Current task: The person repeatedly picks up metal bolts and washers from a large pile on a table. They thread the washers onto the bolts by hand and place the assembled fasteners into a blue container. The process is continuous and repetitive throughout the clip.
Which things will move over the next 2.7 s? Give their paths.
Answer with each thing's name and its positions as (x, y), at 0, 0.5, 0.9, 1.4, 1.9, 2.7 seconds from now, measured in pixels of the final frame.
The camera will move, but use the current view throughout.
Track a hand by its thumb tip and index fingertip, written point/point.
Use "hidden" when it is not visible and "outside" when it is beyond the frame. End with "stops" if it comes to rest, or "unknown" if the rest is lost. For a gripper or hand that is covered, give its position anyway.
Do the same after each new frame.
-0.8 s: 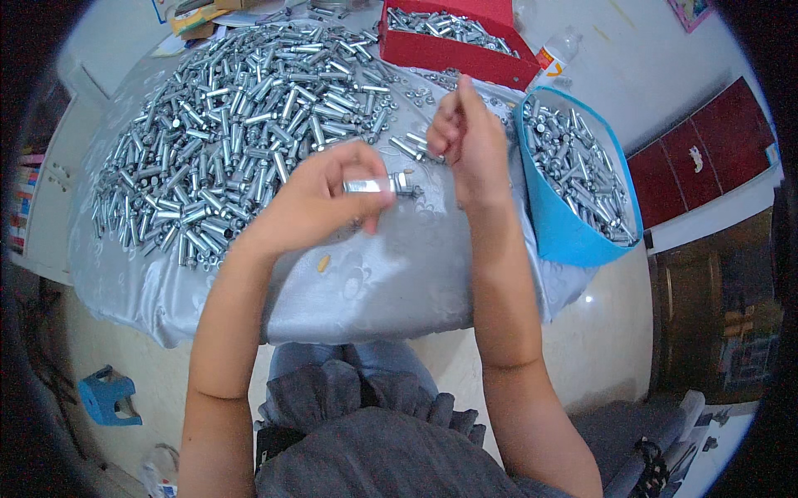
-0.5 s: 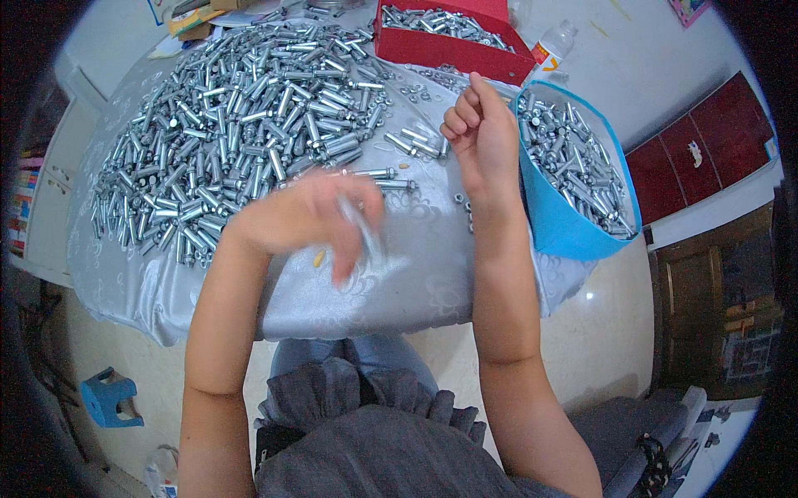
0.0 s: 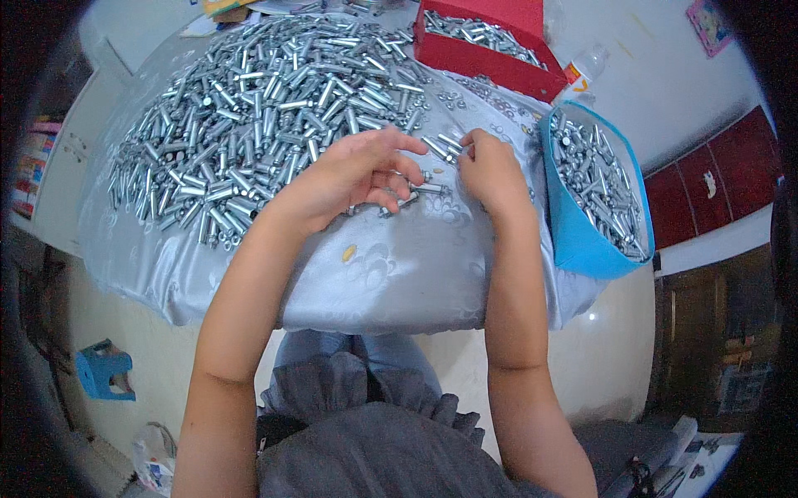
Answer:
thin silver bolt: hidden hidden hidden (238, 108) (272, 106) (360, 109)
silver metal sleeve: (449, 142) (449, 142) (449, 142) (449, 142) (445, 140) (418, 134)
left hand: (389, 125)/(421, 151) (288, 121)/(288, 120) (214, 135)/(218, 132) (230, 126)/(223, 120) (235, 128)/(232, 121) (361, 96)/(377, 87)
right hand: (470, 151)/(468, 145) (460, 161)/(464, 152) (458, 161)/(462, 152) (463, 161)/(467, 151) (446, 147)/(448, 139) (419, 139)/(417, 129)

